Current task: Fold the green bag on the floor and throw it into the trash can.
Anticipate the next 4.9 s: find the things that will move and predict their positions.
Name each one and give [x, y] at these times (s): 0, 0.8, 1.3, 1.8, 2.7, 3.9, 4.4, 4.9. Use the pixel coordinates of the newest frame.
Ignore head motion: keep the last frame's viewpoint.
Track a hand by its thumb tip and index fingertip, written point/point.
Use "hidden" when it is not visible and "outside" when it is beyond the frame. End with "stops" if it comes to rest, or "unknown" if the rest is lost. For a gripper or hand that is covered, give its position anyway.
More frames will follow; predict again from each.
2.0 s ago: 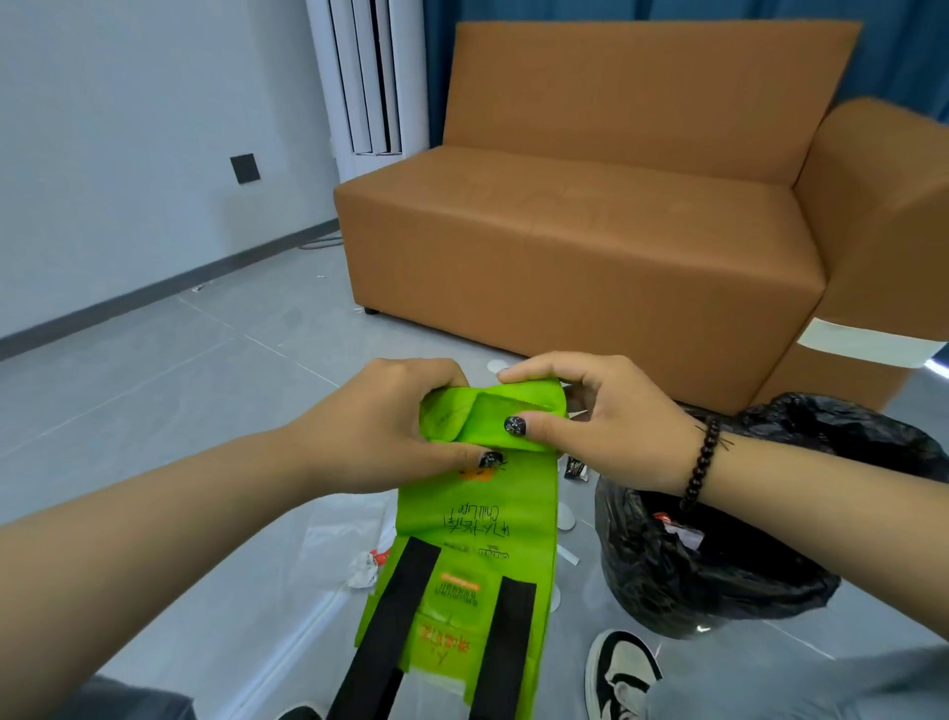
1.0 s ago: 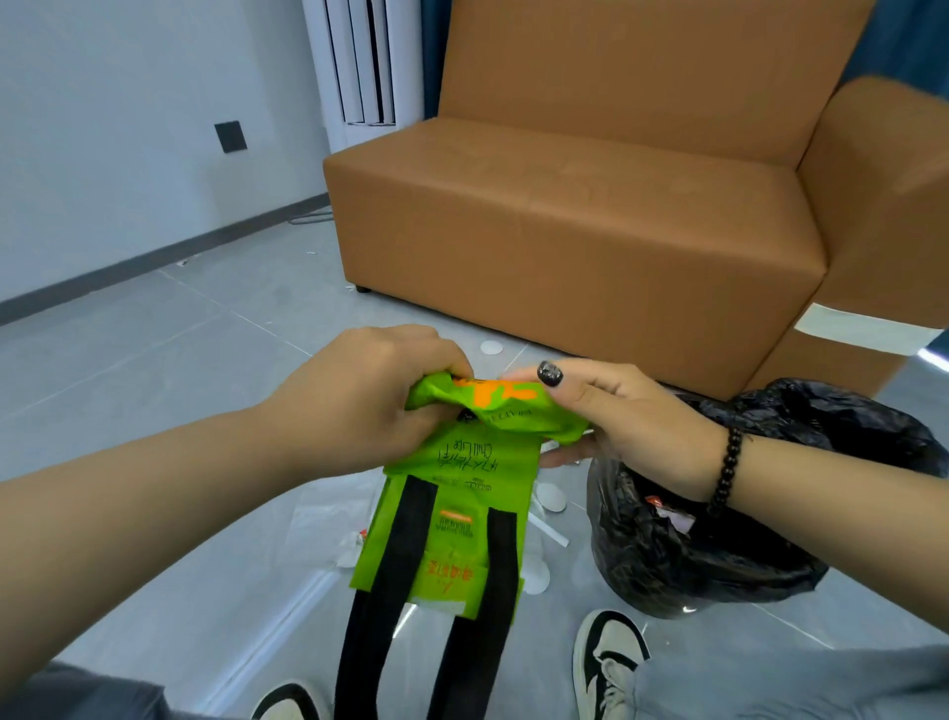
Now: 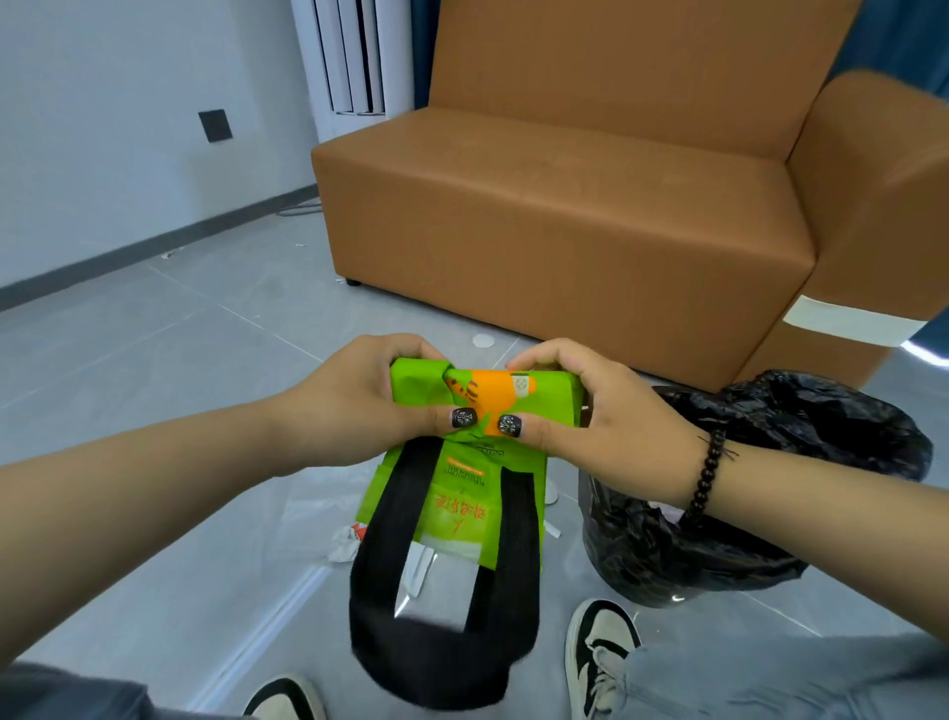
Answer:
green bag with black handles: [472, 453] [490, 444] [476, 405] [499, 412] [520, 399] [507, 406] [521, 361] [515, 378]
left hand: [465, 414]/[457, 386] [490, 401]/[485, 413] [472, 399]/[468, 341] [493, 397]/[502, 390] [488, 390]/[507, 400] [487, 420]/[492, 362] [497, 387]/[519, 374] [485, 357]/[505, 351]
right hand: [503, 424]/[505, 373] [550, 419]/[537, 400] [506, 436]/[504, 359] [528, 400]/[520, 365] [549, 390]/[541, 363] [545, 381]/[534, 351] [546, 387]/[578, 289] [533, 430]/[555, 316]

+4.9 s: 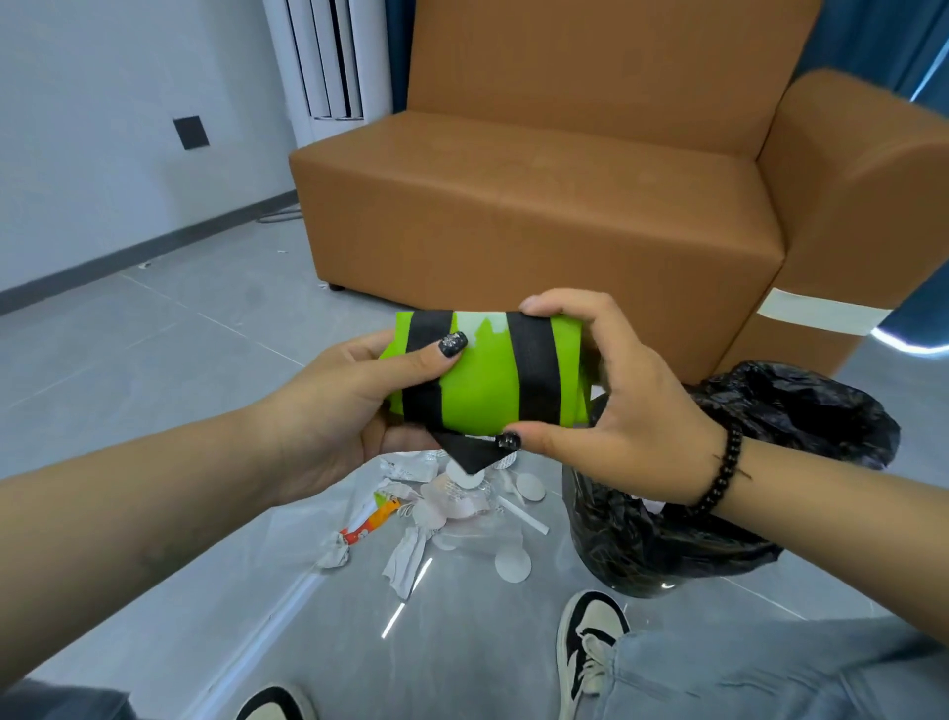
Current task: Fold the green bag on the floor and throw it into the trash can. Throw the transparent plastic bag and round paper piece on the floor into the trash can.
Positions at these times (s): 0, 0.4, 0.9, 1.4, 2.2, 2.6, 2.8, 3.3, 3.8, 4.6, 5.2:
green bag with black handles: [486, 374] [483, 396] [476, 389] [530, 388] [665, 470] [649, 489] [648, 489] [645, 489] [636, 469] stops
transparent plastic bag: [477, 536] [477, 536] [477, 536] [477, 536] [477, 536] [477, 536] [477, 536] [477, 536] [491, 545] [451, 414] [394, 443]
left hand: [455, 355]/[478, 349] [467, 404]/[466, 360] [472, 385]/[439, 370] [470, 408]/[474, 377] [503, 503]/[509, 487] [515, 497]/[520, 489] [501, 499]/[502, 494] [508, 526]/[509, 524] [500, 528]/[496, 529] [414, 428]/[410, 407] [355, 379]/[353, 355]
right hand: [505, 424]/[523, 313] [535, 358]/[489, 388] [515, 362]/[497, 377] [542, 346]/[559, 362] [658, 444]/[670, 441] [643, 465]/[649, 458] [640, 487]/[641, 477] [640, 511]/[632, 456] [643, 459]/[636, 435] [532, 354]/[575, 365] [441, 395]/[432, 381]

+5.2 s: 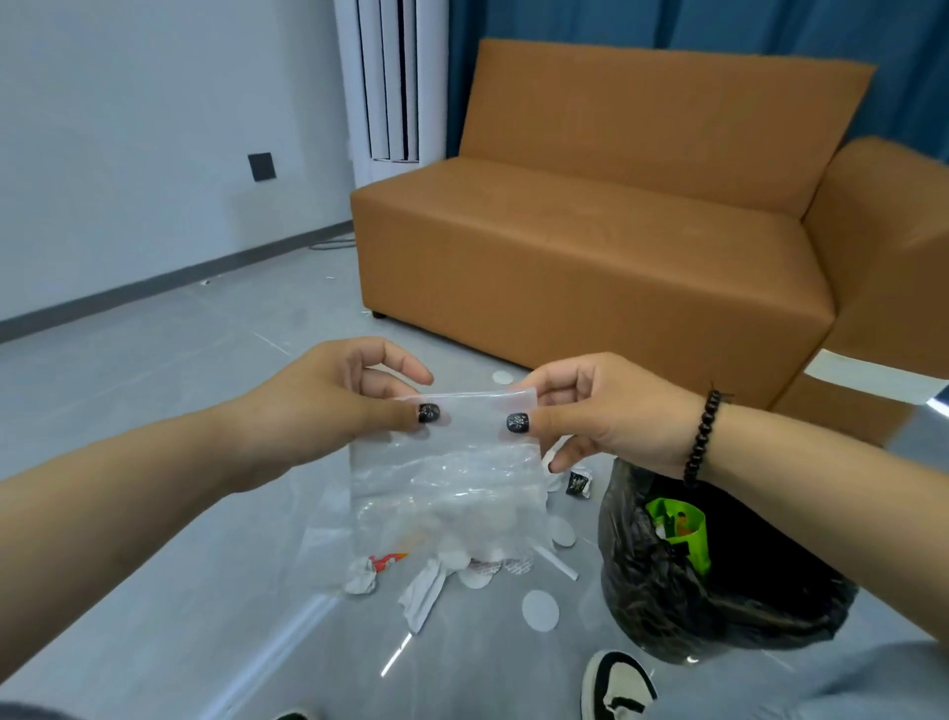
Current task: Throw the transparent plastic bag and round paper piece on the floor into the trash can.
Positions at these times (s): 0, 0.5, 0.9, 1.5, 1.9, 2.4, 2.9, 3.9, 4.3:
transparent plastic bag: [448, 475] [472, 417] [483, 394] [496, 390] [495, 400] [498, 413] [505, 404] [600, 449] [696, 472]
left hand: [436, 414]/[430, 390] [409, 384]/[430, 376] [439, 390]/[444, 367] [435, 392]/[454, 373] [411, 396]/[454, 383] [452, 416]/[457, 368] [421, 409]/[461, 396] [509, 550]/[516, 537] [512, 571]/[531, 559]
right hand: [514, 435]/[499, 420] [540, 375]/[527, 374] [558, 398]/[523, 372] [573, 412]/[545, 367] [584, 411]/[566, 408] [561, 429]/[553, 390] [578, 414]/[555, 400] [626, 414]/[628, 391] [707, 431]/[709, 422]

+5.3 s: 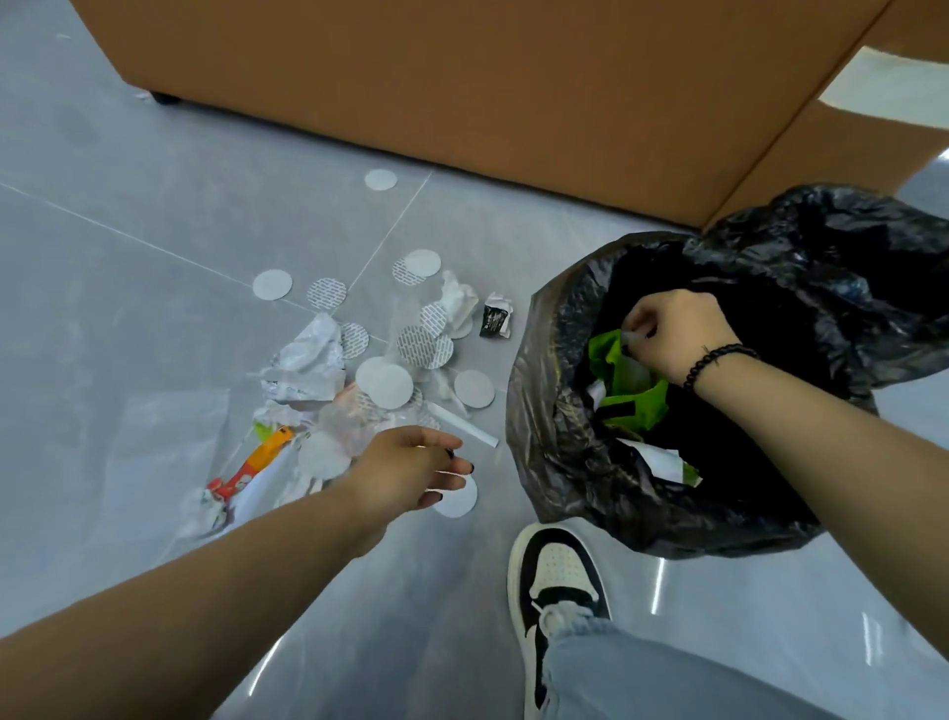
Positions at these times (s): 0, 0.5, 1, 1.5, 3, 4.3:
green bag with black handles: [627, 386] [619, 390] [627, 345] stops
round white paper piece: [457, 496] [454, 490] [449, 499] [466, 358] [501, 367] [622, 375]
small stack of round paper pieces: [384, 383] [384, 383] [384, 383] [384, 383] [400, 399] [572, 332]
left hand: [442, 456]/[460, 450] [443, 496]/[434, 474] [446, 510]/[430, 494] [473, 391]/[473, 356] [398, 405]/[388, 396] [550, 352]/[545, 346]
right hand: [632, 328]/[626, 333] [609, 339]/[601, 321] [550, 361]/[530, 354] [527, 374]/[520, 339] [529, 380]/[534, 384] [619, 376]/[622, 340]

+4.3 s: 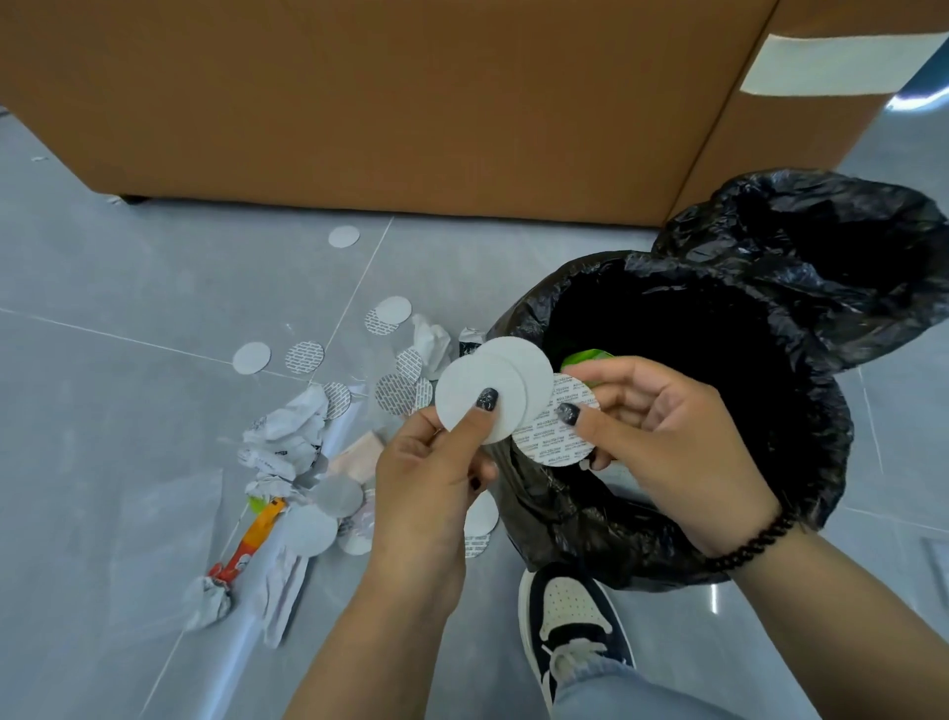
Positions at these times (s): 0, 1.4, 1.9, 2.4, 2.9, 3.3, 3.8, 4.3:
round white paper piece: [555, 420] [597, 427] [583, 429] [567, 432] [567, 432] [567, 432] [567, 432] hidden
small stack of round paper pieces: [494, 387] [595, 414] [544, 434] stops
pair of round paper pieces, white and printed: [477, 523] [477, 523] [477, 523] [477, 526] [395, 437] [472, 415] [611, 385] hidden
clear wrapper with orange label: [363, 520] [363, 520] [363, 520] [363, 520] [363, 520] [363, 520] [363, 520] [380, 540]
left hand: [491, 402]/[489, 394] [450, 430]/[449, 416] [455, 508]/[432, 506] [480, 534]/[464, 536] [395, 437]/[398, 429] [462, 417]/[464, 389] [354, 480]/[358, 467] [401, 539]/[387, 532]
right hand: [563, 414]/[560, 378] [631, 405]/[624, 395] [573, 448]/[558, 443] [572, 458]/[554, 452] [561, 397]/[543, 385] [493, 399]/[489, 378] [629, 367]/[623, 361] [572, 413]/[561, 409]

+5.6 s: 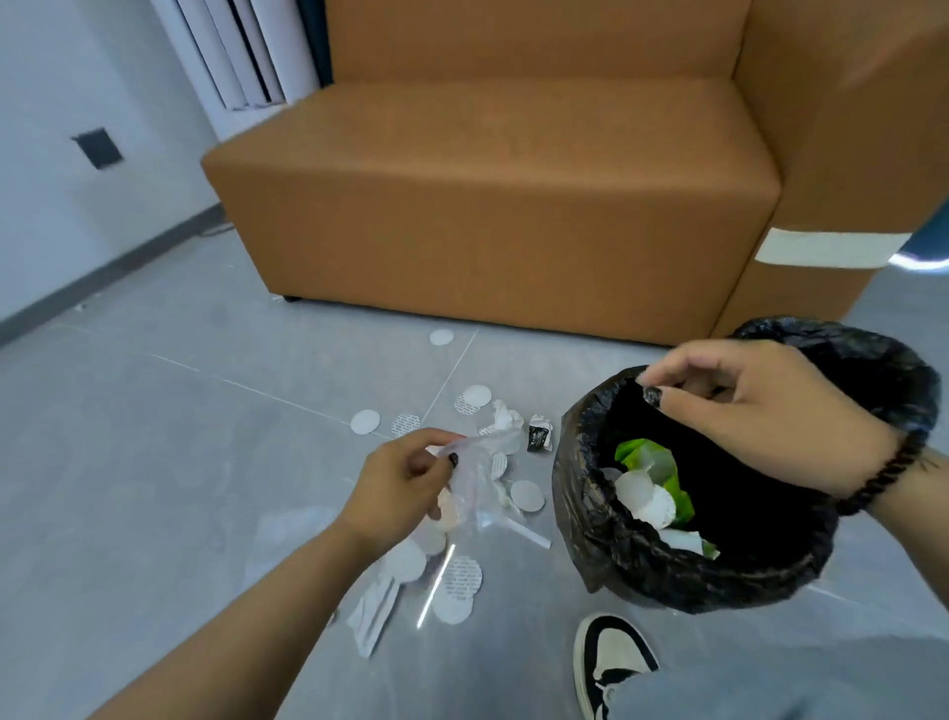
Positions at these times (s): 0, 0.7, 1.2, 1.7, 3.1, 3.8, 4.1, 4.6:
clear wrapper with orange label: [480, 472] hidden hidden outside [223, 613] [643, 479] [691, 489] [703, 519]
left hand: [446, 458]/[468, 452] [146, 479]/[196, 419] [109, 666]/[172, 585] [191, 601]/[205, 509] [234, 632]/[253, 547] [309, 596]/[333, 570] [339, 570]/[361, 556] [366, 562]/[388, 553]
right hand: [653, 395]/[637, 391] [184, 482]/[208, 448] [199, 571]/[210, 495] [275, 546]/[272, 472] [336, 557]/[309, 525] [657, 458]/[659, 448] [708, 464]/[697, 459] [704, 490]/[674, 464]

